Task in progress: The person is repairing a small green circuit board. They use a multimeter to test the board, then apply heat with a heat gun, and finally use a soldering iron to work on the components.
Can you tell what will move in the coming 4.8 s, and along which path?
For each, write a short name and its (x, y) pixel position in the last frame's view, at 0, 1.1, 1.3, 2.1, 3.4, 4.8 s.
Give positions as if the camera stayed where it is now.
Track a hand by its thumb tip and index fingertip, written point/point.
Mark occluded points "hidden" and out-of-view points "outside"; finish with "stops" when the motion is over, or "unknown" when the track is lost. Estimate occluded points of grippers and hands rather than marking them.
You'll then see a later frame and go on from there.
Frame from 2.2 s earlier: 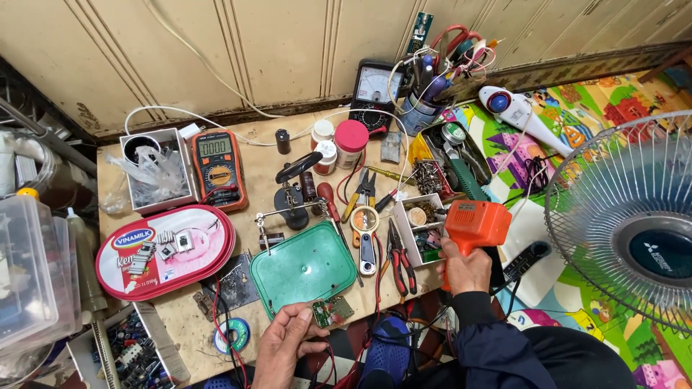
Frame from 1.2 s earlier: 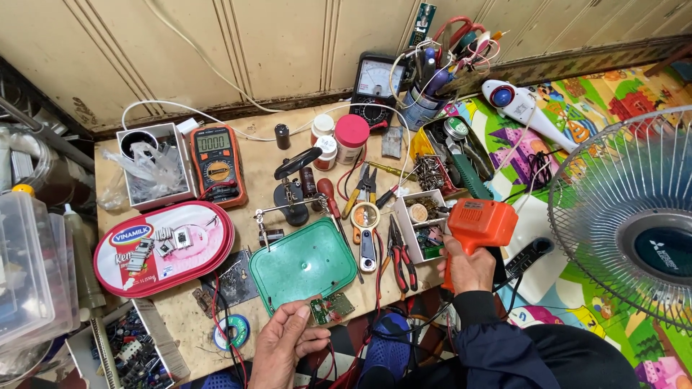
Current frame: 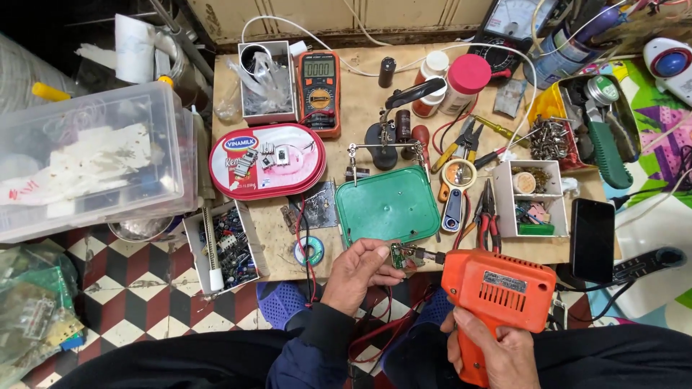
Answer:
orange soldering gun: (494, 295) (496, 295) (496, 295) (494, 292) (500, 290) (555, 227)
left hand: (386, 251)/(388, 250) (389, 252)/(391, 250) (390, 252)/(391, 250) (389, 254)/(394, 242) (378, 240)/(382, 236) (394, 256)/(383, 236)
right hand: (457, 308)/(446, 326) (459, 308)/(449, 305) (458, 307)/(447, 312) (463, 305)/(448, 304) (469, 298)/(453, 297) (532, 219)/(519, 217)

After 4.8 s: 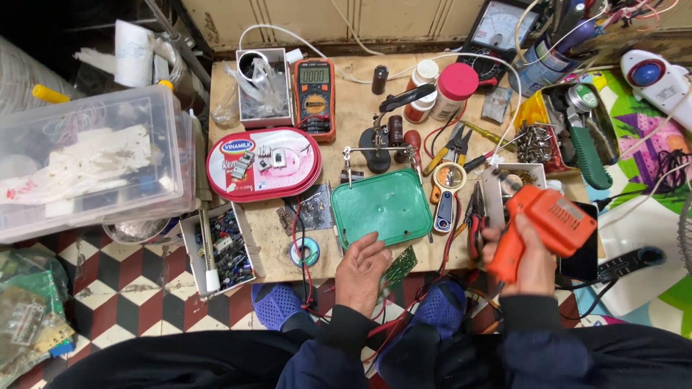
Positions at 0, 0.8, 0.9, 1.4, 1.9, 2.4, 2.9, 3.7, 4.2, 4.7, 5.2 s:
long green and tan circuit board: (399, 267) (389, 290) (387, 291) (380, 304) (356, 271) (389, 274) (407, 269) (396, 267) (379, 255) (392, 275) (392, 277)
left hand: (388, 254)/(377, 236) (286, 235)/(300, 218) (273, 253)/(288, 235) (248, 295)/(267, 274) (301, 298)/(301, 275) (333, 268)/(335, 250) (350, 254)/(351, 243) (351, 252)/(353, 244) (361, 262)/(365, 242) (367, 257)/(376, 249) (370, 257)/(379, 254)
right hand: (519, 217)/(507, 216) (380, 306)/(399, 303) (364, 309)/(373, 328) (366, 309)/(363, 321) (348, 276)/(341, 275) (378, 277)/(364, 263) (396, 274)/(376, 269) (385, 285)/(350, 278) (396, 251)/(385, 227) (392, 243)/(384, 243) (391, 244)/(386, 251)

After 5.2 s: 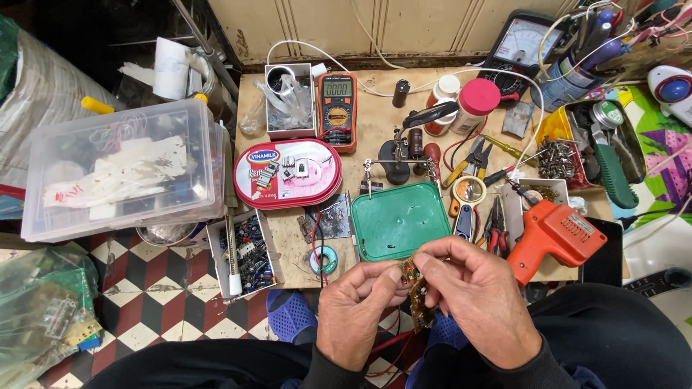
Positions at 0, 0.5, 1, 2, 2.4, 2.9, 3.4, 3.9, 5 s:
long green and tan circuit board: (417, 292) (415, 294) (417, 297) (412, 290) (408, 283) (403, 255) (422, 242) (400, 244) (401, 294)
left hand: (396, 271)/(405, 268) (398, 273)/(405, 269) (392, 272)/(402, 266) (392, 277)/(401, 273) (388, 281)/(396, 269) (380, 278)/(377, 269) (387, 281)/(389, 254) (384, 275)/(384, 256) (363, 257)/(371, 242)
right hand: (417, 259)/(411, 265) (416, 258)/(411, 264) (430, 254)/(416, 263) (429, 262)/(412, 263) (427, 282)/(409, 267) (409, 306)/(402, 285) (404, 301)/(396, 278) (399, 302)/(392, 276) (399, 281)/(397, 258)

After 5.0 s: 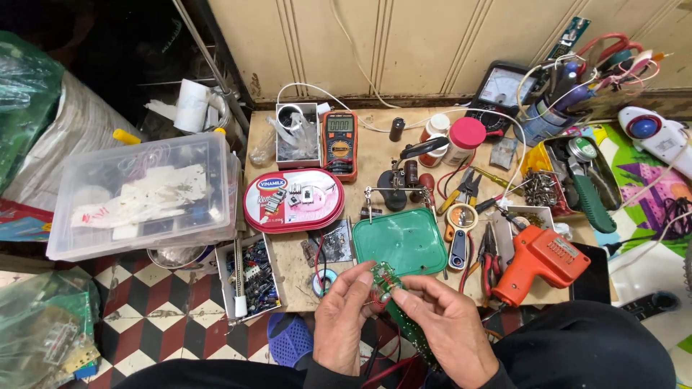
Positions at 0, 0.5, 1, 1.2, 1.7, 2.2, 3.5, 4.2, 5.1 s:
long green and tan circuit board: (402, 311) (401, 316) (323, 307) (238, 273) (310, 269) (348, 233) (357, 235) stops
left hand: (367, 276)/(374, 263) (377, 278)/(372, 265) (304, 254)/(326, 250) (226, 207)/(241, 212) (333, 243)/(325, 226) (363, 244)/(352, 220) (367, 244)/(360, 223) (368, 237)/(362, 214) (368, 239)/(363, 216)
right hand: (400, 298)/(398, 278) (398, 288)/(397, 275) (379, 310)/(379, 273) (610, 309)/(590, 276) (414, 219)/(413, 226) (366, 201)/(364, 211) (363, 201)/(373, 214) (368, 204)/(367, 214) (374, 220)/(371, 226)

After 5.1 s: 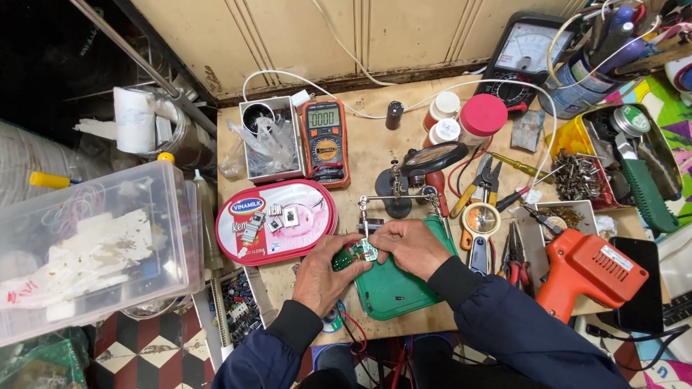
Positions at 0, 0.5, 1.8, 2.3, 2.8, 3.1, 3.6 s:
right hand: (375, 240)/(371, 245) (379, 241)/(372, 249) (380, 242)/(371, 245) (379, 242)/(370, 245) (382, 248)/(375, 251) (381, 257)/(377, 259) (382, 254)/(377, 258)

